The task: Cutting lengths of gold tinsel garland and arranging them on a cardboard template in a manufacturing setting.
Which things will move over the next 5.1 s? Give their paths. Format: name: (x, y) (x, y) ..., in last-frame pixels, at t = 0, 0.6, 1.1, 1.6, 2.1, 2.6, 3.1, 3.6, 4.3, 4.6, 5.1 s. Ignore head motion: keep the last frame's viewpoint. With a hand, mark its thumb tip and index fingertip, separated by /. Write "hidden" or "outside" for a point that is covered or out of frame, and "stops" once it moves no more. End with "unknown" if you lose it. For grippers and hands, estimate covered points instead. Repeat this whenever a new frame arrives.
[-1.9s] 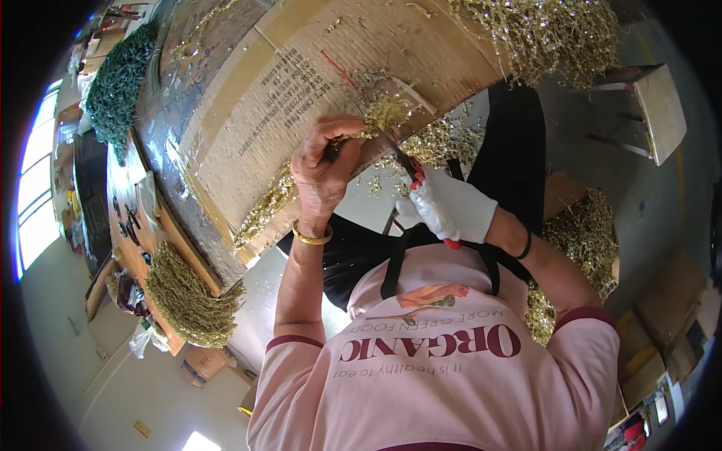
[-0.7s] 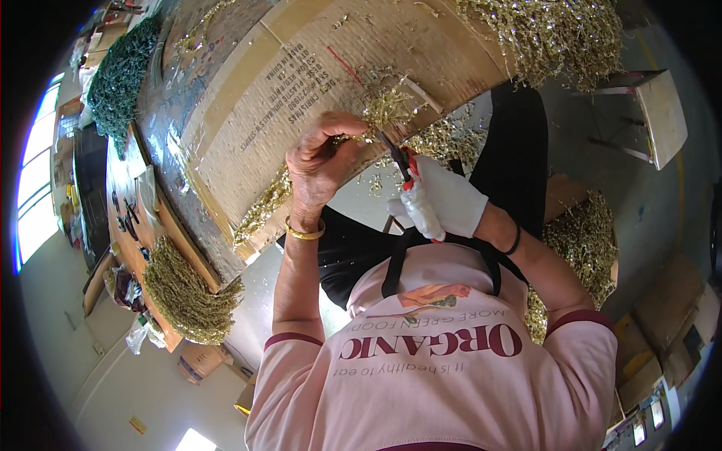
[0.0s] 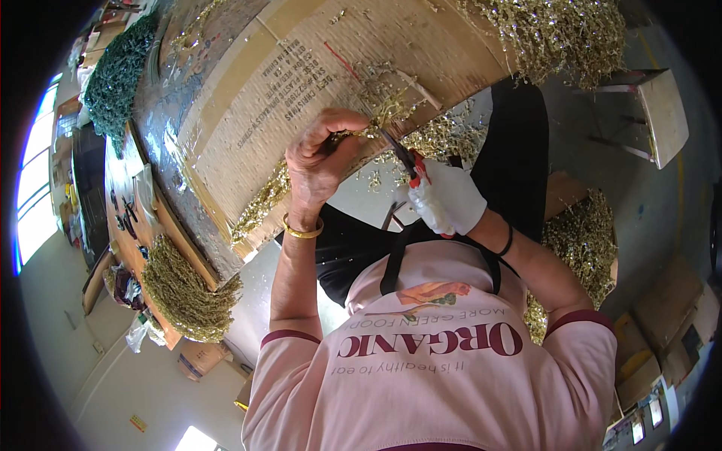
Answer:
red-handled scissors: (412, 169) (411, 169) (425, 169) (409, 170) (426, 160) (460, 32) (447, 35) stops
gold tinsel bundle: (282, 182) (282, 180) (284, 180) (283, 180) (280, 179) (287, 172) (288, 177) (278, 194) (292, 179) (250, 225) (298, 198)
left hand: (357, 140)/(361, 125) (360, 140)/(364, 127) (361, 141)/(365, 129) (354, 140)/(363, 127) (355, 135)/(359, 120) (359, 117)/(358, 104) (315, 109)/(320, 87) (303, 113)/(307, 94) (236, 235)/(230, 229) (204, 261)/(198, 255) (239, 245)/(238, 238)
right hand: (410, 190)/(408, 180) (402, 186)/(405, 169) (410, 183)/(413, 175) (399, 192)/(397, 177) (411, 175)/(408, 168) (456, 51)/(467, 27) (396, 126)/(389, 84) (361, 182)/(345, 140) (355, 182)/(325, 120) (292, 226)/(280, 191) (378, 173)/(365, 145)

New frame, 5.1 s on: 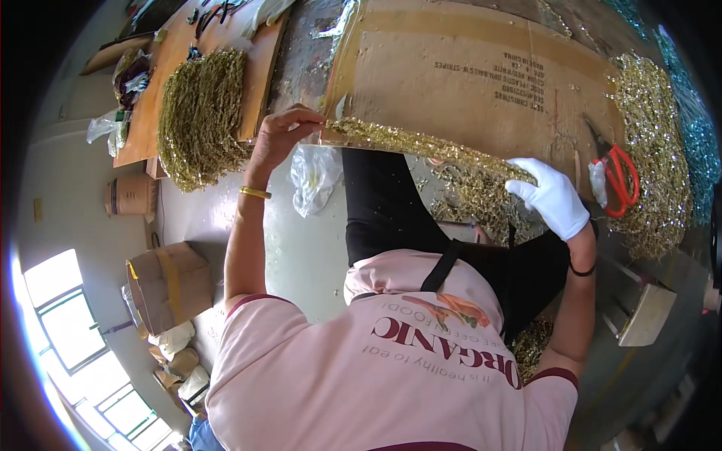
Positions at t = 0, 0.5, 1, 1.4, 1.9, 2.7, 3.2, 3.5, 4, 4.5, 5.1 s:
gold tinsel bundle: (426, 145) (430, 128) (441, 126) (454, 128) (449, 134) (440, 136) (433, 131) (434, 132) (509, 142) (466, 139) (466, 138)
left hand: (314, 127)/(321, 120) (318, 124)/(323, 115) (304, 125)/(309, 116) (303, 125)/(308, 117) (297, 127)/(305, 121) (315, 126)/(318, 113) (318, 127)/(321, 118) (318, 128)/(321, 117) (497, 151)/(514, 134) (530, 166)/(541, 158) (531, 168)/(540, 159)
right hand: (506, 189)/(508, 164) (521, 157)/(524, 133) (567, 171)/(580, 148) (540, 162)/(550, 138) (554, 164)/(553, 151) (543, 168)/(549, 146) (545, 163)/(548, 141) (546, 167)/(551, 145) (596, 180)/(609, 168) (603, 180)/(618, 167) (606, 179)/(620, 165)

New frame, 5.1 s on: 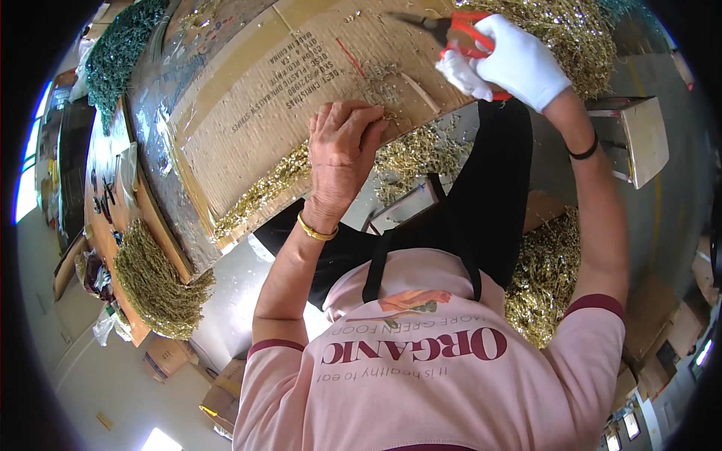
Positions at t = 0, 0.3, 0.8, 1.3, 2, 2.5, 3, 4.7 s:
red-handled scissors: (458, 35) (509, 68) (440, 171) (418, 163) (416, 171) (471, 105) (465, 41) (527, 177)
gold tinsel bundle: (297, 166) (299, 166) (286, 173) (278, 184) (280, 183) (256, 202) (140, 222) hidden
left hand: (382, 127)/(381, 113) (381, 125)/(381, 117) (372, 126)/(369, 114) (369, 136)/(366, 125) (371, 143)/(369, 132) (324, 125)/(312, 102) (63, 230)/(47, 205) outside
right hand: (478, 58)/(482, 31) (500, 81)/(478, 60) (434, 194)/(433, 165) (410, 185)/(433, 142) (409, 193)/(424, 172) (466, 113)/(472, 111) (474, 53)/(478, 27) (537, 189)/(494, 176)

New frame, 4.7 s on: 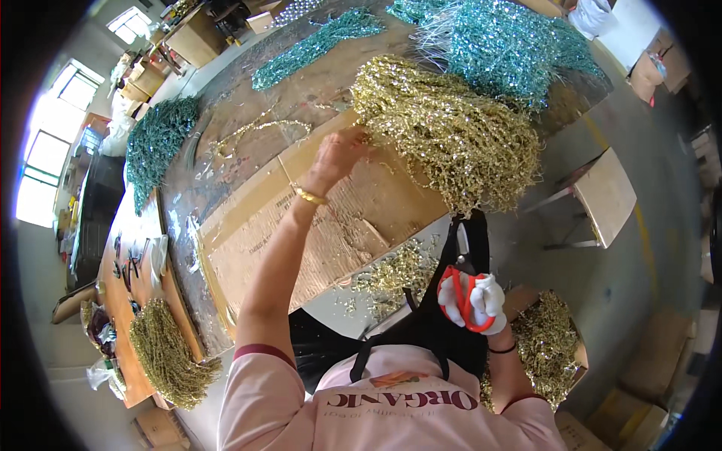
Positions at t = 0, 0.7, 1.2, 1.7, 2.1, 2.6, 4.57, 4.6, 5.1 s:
red-handled scissors: (465, 280) (393, 184) (382, 185) stops
gold tinsel bundle: hidden (504, 99) (480, 96) (475, 242) (455, 231) (312, 373) (292, 293) stops
left hand: (364, 145)/(361, 132) outside outside (448, 247)/(462, 233) (352, 377)/(363, 371) (193, 339)/(186, 325) (235, 331)/(234, 325) stops
right hand: (479, 286)/(444, 284) (398, 200)/(408, 178) (437, 168)/(446, 147) (443, 161)/(420, 118) (480, 58)/(485, 52) (521, 91)/(530, 78) (387, 238)/(358, 231) stops

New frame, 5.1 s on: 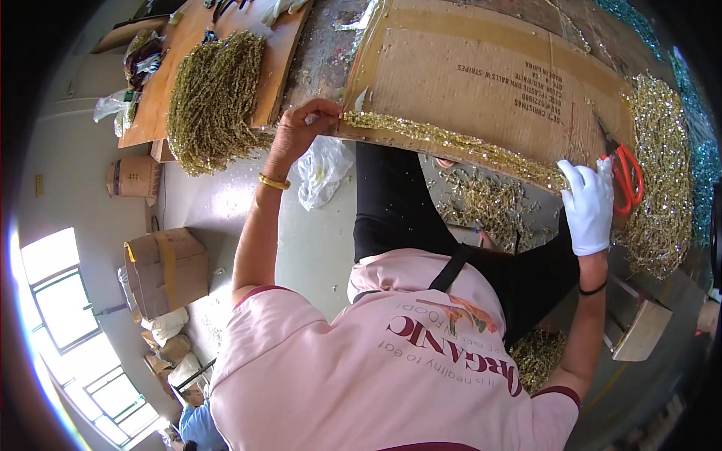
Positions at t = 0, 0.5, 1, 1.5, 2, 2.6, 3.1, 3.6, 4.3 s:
gold tinsel bundle: (456, 143) (460, 142) (462, 151) (468, 151) (459, 139) (461, 140) (484, 147) stops
left hand: (331, 119)/(338, 110) (335, 121)/(339, 109) (527, 180)/(548, 162) (338, 127)/(340, 107) (338, 124)/(340, 117) (336, 121)/(339, 111) (544, 184)/(560, 170) (542, 179)/(556, 176) (546, 178)/(553, 174)
right hand: (568, 189)/(564, 161) (568, 195)/(571, 164) (567, 196)/(577, 166) (581, 202)/(583, 177) (576, 186)/(576, 162) (577, 196)/(591, 166) (572, 197)/(586, 182) (605, 192)/(614, 183) (622, 172)/(630, 166)

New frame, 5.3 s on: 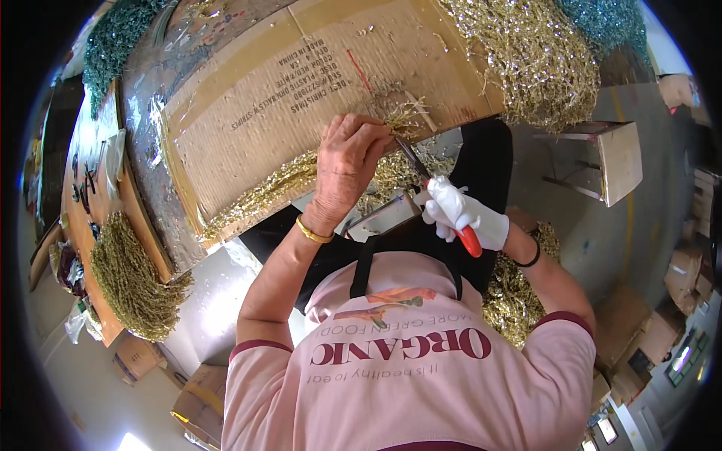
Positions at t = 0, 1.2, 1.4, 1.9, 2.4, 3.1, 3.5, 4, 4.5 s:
red-handled scissors: (437, 189) (422, 178) stops
right hand: (436, 216)/(421, 201) (412, 204)/(406, 192) (413, 199)/(414, 193) (415, 201)/(412, 194) (416, 200)/(416, 201) (423, 209)/(402, 187) (420, 199)/(417, 193) (412, 204)/(402, 191) (413, 188)/(417, 205)

